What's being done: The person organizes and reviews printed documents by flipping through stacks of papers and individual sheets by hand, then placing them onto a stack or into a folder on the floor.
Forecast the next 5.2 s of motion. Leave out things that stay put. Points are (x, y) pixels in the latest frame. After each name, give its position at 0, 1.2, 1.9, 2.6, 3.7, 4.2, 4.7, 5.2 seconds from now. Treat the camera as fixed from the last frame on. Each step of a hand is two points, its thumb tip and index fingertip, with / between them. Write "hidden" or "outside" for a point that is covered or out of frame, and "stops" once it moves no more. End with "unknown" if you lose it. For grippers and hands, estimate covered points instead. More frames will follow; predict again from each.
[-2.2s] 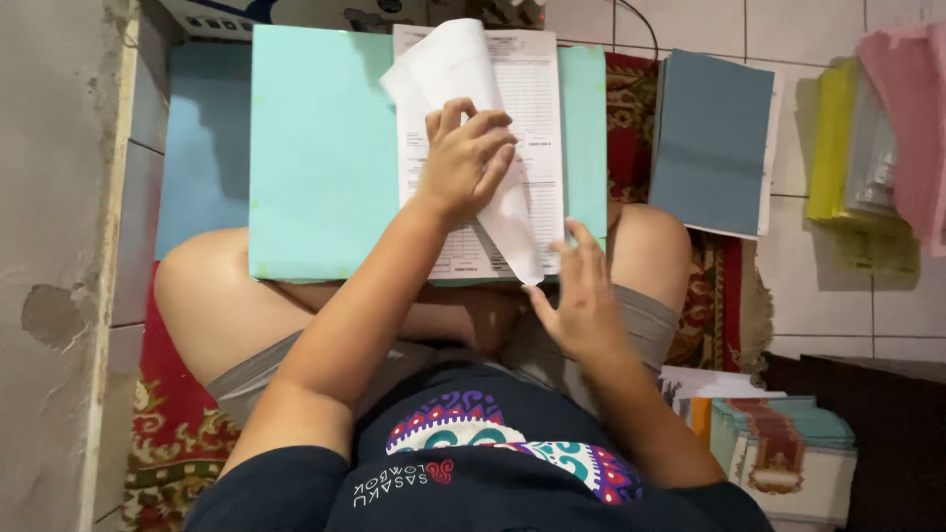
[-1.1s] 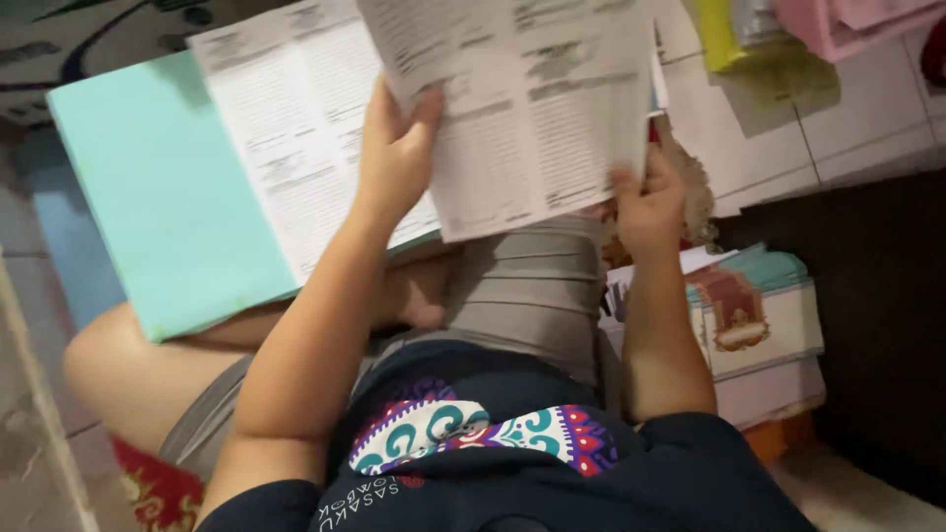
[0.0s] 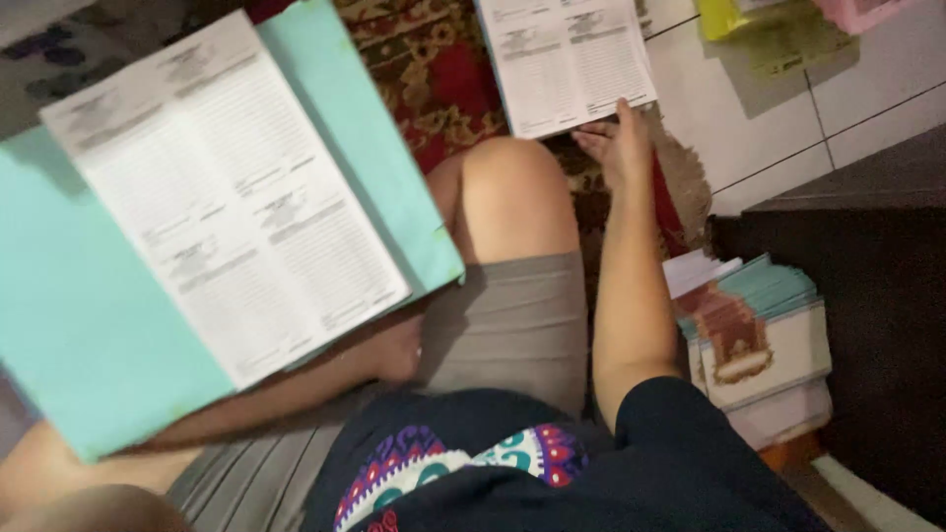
bunch of white printed forms: (569, 52) (539, 30) stops
bunch of white printed forms: (225, 199) (225, 199) (236, 219) (229, 217) stops
left hand: (264, 180)/(273, 146) outside (173, 308)/(114, 272) (244, 223)/(231, 199) (245, 225)/(240, 210) stops
right hand: (623, 100)/(618, 103) (474, 261)/(465, 253) (327, 239)/(321, 180) (354, 242)/(312, 184) (377, 305)/(383, 307) (363, 311)/(371, 309) (374, 314)/(375, 317) (363, 316)/(367, 308)

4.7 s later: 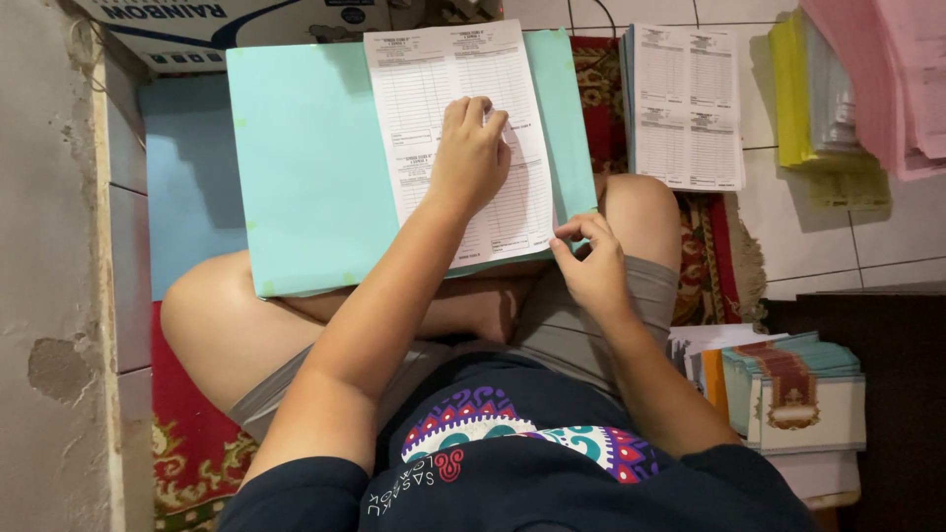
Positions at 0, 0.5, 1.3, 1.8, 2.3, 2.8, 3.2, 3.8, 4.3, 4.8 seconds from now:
bunch of white printed forms: (461, 143) (461, 143) (458, 142) (466, 131) (491, 114) (486, 113) (482, 111) (498, 102) stops
left hand: (494, 141)/(500, 127) (494, 140)/(501, 123) (472, 121)/(490, 115) (479, 108)/(473, 135) (514, 134)/(482, 160) (505, 129)/(484, 158) (501, 128)/(485, 157) (487, 131)/(500, 125) (507, 124)/(492, 144) (506, 124)/(490, 144)
right hand: (556, 239)/(558, 240) (548, 238)/(552, 233) (531, 236)/(537, 232) (546, 245)/(547, 246) (544, 252)/(536, 243) stops

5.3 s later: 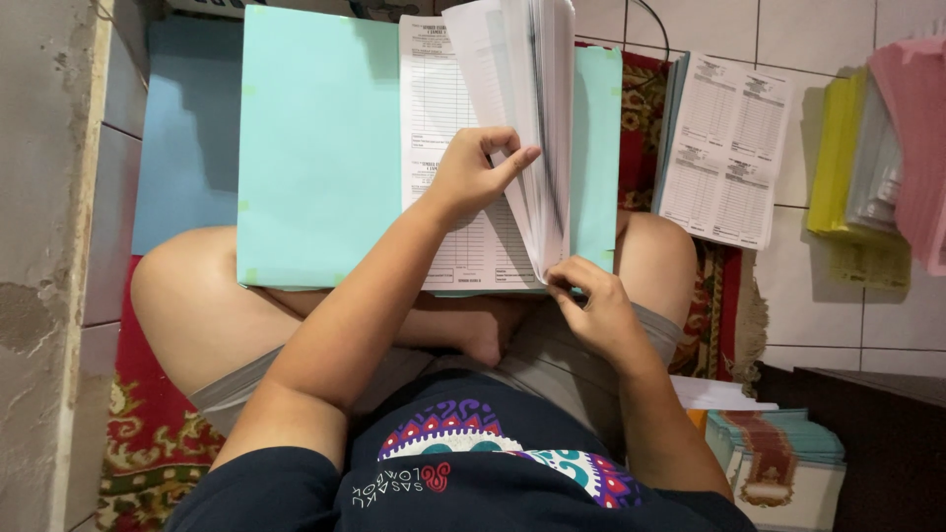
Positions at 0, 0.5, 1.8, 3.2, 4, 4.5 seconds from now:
left hand: (536, 150)/(514, 169) (513, 159)/(525, 119) (539, 152)/(514, 169) (534, 145)/(528, 157) (536, 148)/(521, 159) (536, 141)/(517, 136)

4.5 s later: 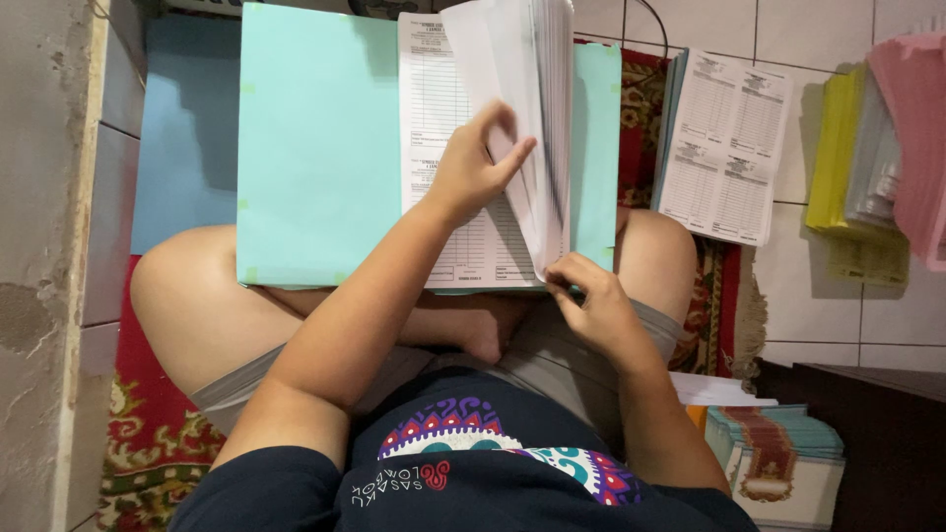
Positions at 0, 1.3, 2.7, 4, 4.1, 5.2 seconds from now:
left hand: (536, 138)/(516, 133) (532, 134)/(521, 147) (536, 131)/(521, 135) (505, 140)/(522, 117) (526, 129)/(521, 132) (534, 136)/(518, 133)

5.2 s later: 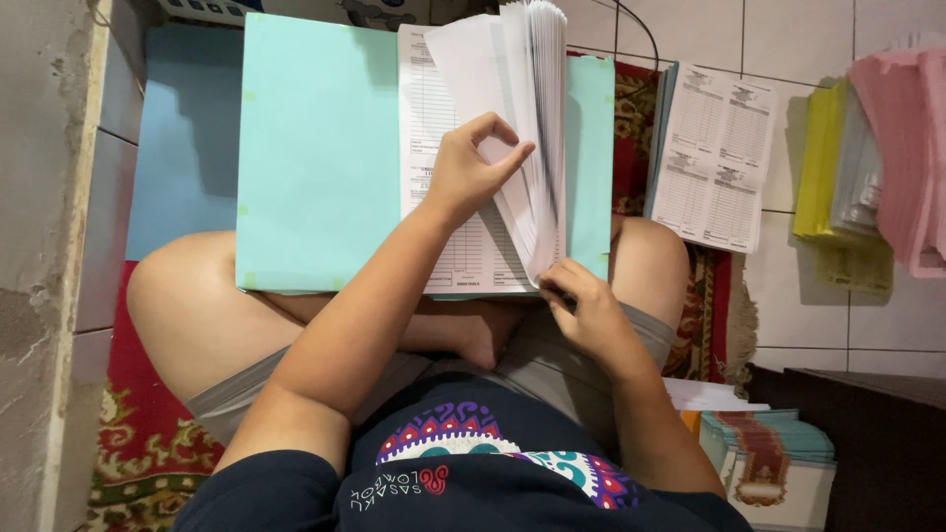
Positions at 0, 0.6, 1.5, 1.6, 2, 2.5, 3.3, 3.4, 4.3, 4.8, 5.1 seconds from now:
left hand: (531, 145)/(515, 142) (529, 147)/(514, 142) (536, 151)/(518, 145) (535, 151)/(518, 145) (534, 150)/(518, 146) (531, 151)/(516, 144) (520, 154)/(525, 132) (538, 154)/(518, 134) (536, 151)/(514, 134) (524, 159)/(524, 119) (548, 151)/(521, 143)

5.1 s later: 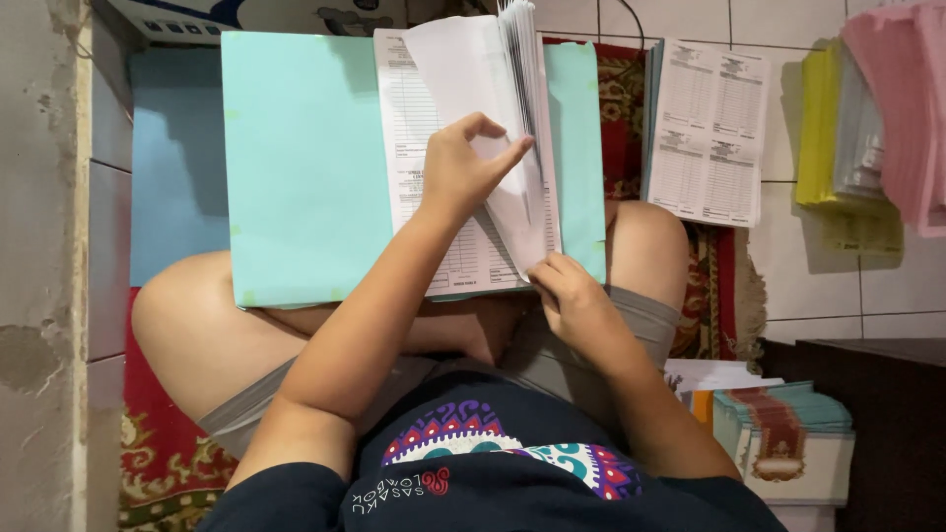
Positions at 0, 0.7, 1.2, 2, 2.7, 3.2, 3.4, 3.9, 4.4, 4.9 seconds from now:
bunch of white printed forms: (497, 133) (499, 132) (499, 99) (677, 190) (734, 160) (708, 142) stops
large blue paper sheet: (179, 160) (179, 160) (179, 160) (179, 160) (179, 160) (179, 160) (179, 160) (179, 160) (192, 176) (152, 186)
left hand: (532, 143)/(505, 137) (518, 152)/(492, 110) (487, 143)/(465, 80) (635, 185)/(622, 152) (704, 124)/(684, 81) (362, 227)/(358, 212) (148, 322)/(131, 332) (182, 354)/(193, 395) (175, 250)/(158, 247) (115, 262)/(118, 258)
right hand: (538, 289)/(529, 285) (537, 286)/(532, 287) (541, 178)/(548, 159) (738, 290)/(792, 256) (745, 207)/(772, 198) (713, 231)/(712, 232) (682, 220)/(684, 224) (227, 329)/(233, 323) (203, 236)/(224, 227) (163, 247)/(177, 239)

